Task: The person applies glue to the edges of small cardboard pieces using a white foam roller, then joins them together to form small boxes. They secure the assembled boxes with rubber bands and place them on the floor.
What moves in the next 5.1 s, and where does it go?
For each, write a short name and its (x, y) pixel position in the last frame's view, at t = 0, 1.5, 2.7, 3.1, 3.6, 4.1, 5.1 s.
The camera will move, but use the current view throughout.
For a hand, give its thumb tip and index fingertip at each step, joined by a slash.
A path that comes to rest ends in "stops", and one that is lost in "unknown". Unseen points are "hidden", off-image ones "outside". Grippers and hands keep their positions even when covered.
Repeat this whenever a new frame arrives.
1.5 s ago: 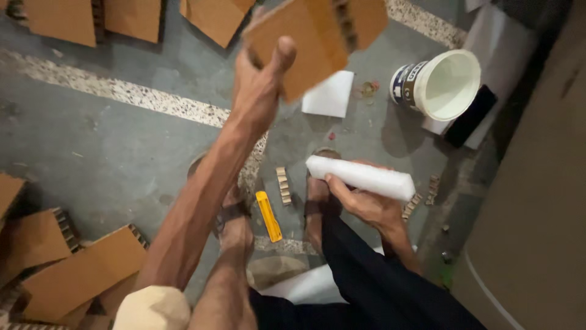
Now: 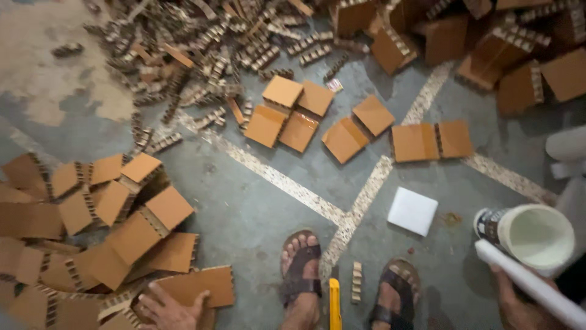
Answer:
white foam strip applicator: (533, 286) (583, 256) (577, 279) (441, 262) (426, 256) (430, 245) (416, 282)
hinged honeycomb cardboard piece: (190, 289) (305, 175) (302, 204) (349, 202) (344, 220) (348, 230) (340, 224)
left hand: (206, 291)/(148, 283) (276, 214)/(272, 204) (276, 232)/(282, 218) (306, 236)/(314, 220) (325, 256)/(330, 241) (326, 269)/(330, 253) (311, 259)/(317, 238)
right hand: (496, 268)/(515, 268) (560, 263)/(578, 267) (579, 289)/(565, 281) (404, 256)/(410, 245) (389, 241)/(395, 232) (393, 237)/(393, 226) (386, 274)/(387, 263)

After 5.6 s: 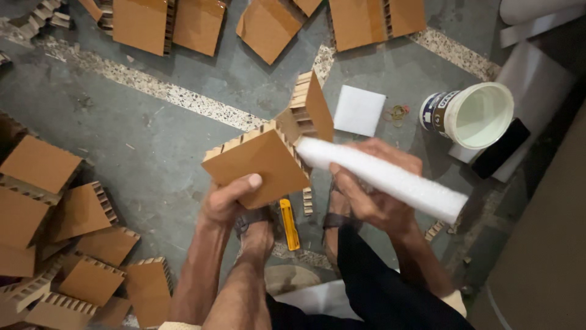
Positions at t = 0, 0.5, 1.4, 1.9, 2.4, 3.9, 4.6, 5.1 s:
white foam strip applicator: (382, 179) (413, 151) (358, 200) (360, 178) (363, 200) (369, 184) (507, 130) (526, 115)
hinged honeycomb cardboard piece: (273, 147) (275, 150) (268, 132) (280, 142) (280, 138) (251, 110) stops
hinged honeycomb cardboard piece: (27, 192) (27, 192) (27, 192) (27, 192) (27, 192) (27, 192) (27, 192) (43, 190)
left hand: (252, 181)/(261, 151) (264, 175)/(268, 152) (263, 162)/(265, 145) (280, 170)/(278, 158) (278, 166)/(279, 155) (213, 141)/(215, 128) (73, 247)/(36, 247) (68, 221)/(28, 232)
right hand: (337, 167)/(337, 153) (351, 145)/(369, 128) (320, 186)/(322, 175) (316, 155)/(320, 143) (328, 183)/(333, 174) (330, 183)/(340, 175) (488, 138)/(506, 136) (519, 129)/(530, 125)

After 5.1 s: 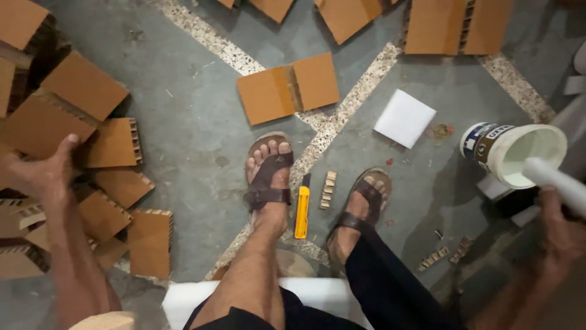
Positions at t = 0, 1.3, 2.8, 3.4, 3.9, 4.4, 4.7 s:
white foam strip applicator: (559, 183) (569, 188) (455, 204) (472, 257) (433, 215) (426, 213) (464, 214)
hinged honeycomb cardboard piece: (64, 107) (274, 93) (350, 150) (354, 123) (362, 143) (352, 144) (351, 143)
left hand: (68, 145)/(22, 143) (204, 127)/(235, 103) (315, 183)/(318, 164) (326, 153)/(329, 127) (349, 170)/(351, 151) (341, 169)/(338, 156) (341, 168)/(341, 157)
right hand: (548, 194)/(558, 194) (560, 192)/(567, 190) (411, 180)/(421, 168) (418, 219)/(434, 212) (397, 179)/(415, 167) (389, 187)/(398, 183) (406, 186)/(413, 181)

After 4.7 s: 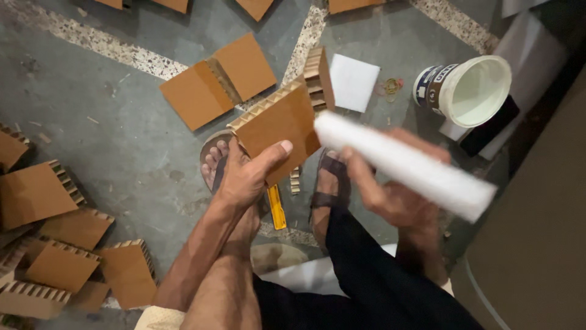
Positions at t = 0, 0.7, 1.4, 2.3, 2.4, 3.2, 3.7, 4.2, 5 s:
white foam strip applicator: (405, 165) (408, 163) (477, 139) (487, 144) (488, 142) (543, 107) (498, 86) (540, 111) (402, 173)
hinged honeycomb cardboard piece: (287, 117) (155, 78) (102, 85) stops
hinged honeycomb cardboard piece: (37, 193) (37, 193) (36, 189) (25, 220) (69, 211) (172, 218) (130, 175) (234, 126) (300, 124)
left hand: (285, 147)/(286, 134) (137, 122)/(134, 99) (72, 194)/(13, 211) (42, 237)/(24, 242) (79, 235)/(53, 239) (194, 222)/(143, 203) (179, 190)/(148, 157) (208, 187)/(190, 143) (250, 154)/(259, 131)
right hand: (343, 150)/(347, 143) (359, 162)/(373, 156) (437, 127)/(446, 133) (450, 141)/(469, 137) (460, 138)/(490, 132) (514, 111)/(528, 104) (472, 92)/(488, 84) (530, 110)/(519, 111) (361, 169)/(373, 163)

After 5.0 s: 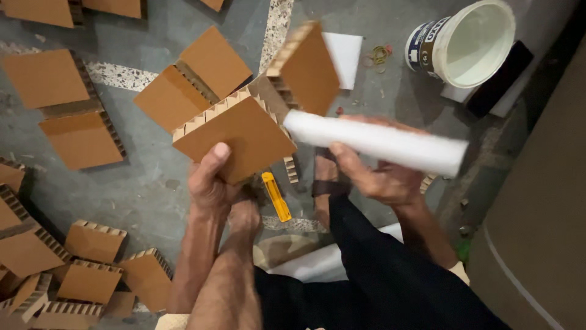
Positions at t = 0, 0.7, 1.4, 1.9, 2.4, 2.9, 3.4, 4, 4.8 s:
white foam strip applicator: (375, 142) (353, 128) (362, 161) (378, 180) (352, 160) (337, 126) (343, 161) (345, 109) (342, 153)
hinged honeycomb cardboard piece: (266, 110) (270, 132) (258, 126) (253, 108) (258, 111) (261, 124) (253, 114) (254, 120) (259, 122)
left hand: (222, 150)/(230, 125) (260, 174)/(267, 152) (240, 170)/(246, 146) (251, 147)/(250, 123) (266, 147)/(266, 131) (274, 151)/(271, 131) (265, 148)/(265, 131) (265, 151)/(263, 129) (266, 152)/(263, 133)
right hand: (334, 146)/(342, 138) (306, 126)/(311, 112) (321, 160)/(322, 159) (326, 162)/(318, 167) (305, 145)/(311, 134) (286, 116)/(294, 99) (303, 153)/(308, 145) (294, 112)/(296, 103) (296, 145)/(303, 140)

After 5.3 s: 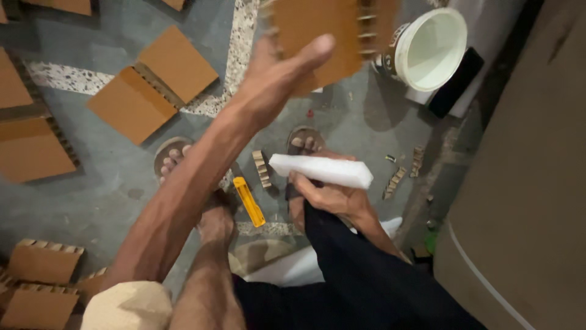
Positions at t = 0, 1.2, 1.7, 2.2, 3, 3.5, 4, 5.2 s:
white foam strip applicator: (320, 171) (472, 23) (456, 28) (495, 44) (490, 50) (488, 52) (489, 54) (362, 153)
hinged honeycomb cardboard piece: (330, 39) outside stops
hinged honeycomb cardboard piece: (44, 262) (44, 262) (46, 251) (55, 259) (93, 205) (101, 203) (114, 205) (239, 102)
left hand: (318, 50)/(295, 22) (56, 220)/(50, 214) (62, 247)/outside (93, 248)/(10, 285) (159, 224)/(82, 218) (114, 218)/(39, 239) (102, 231)/(78, 241) (212, 154)/(216, 132)
right hand: (293, 175)/(296, 165) (442, 44)/(459, 27) (425, 47)/(445, 29) (471, 51)/(484, 45) (481, 56)/(490, 53) (481, 59)/(490, 55) (482, 60)/(487, 58) (309, 143)/(320, 125)

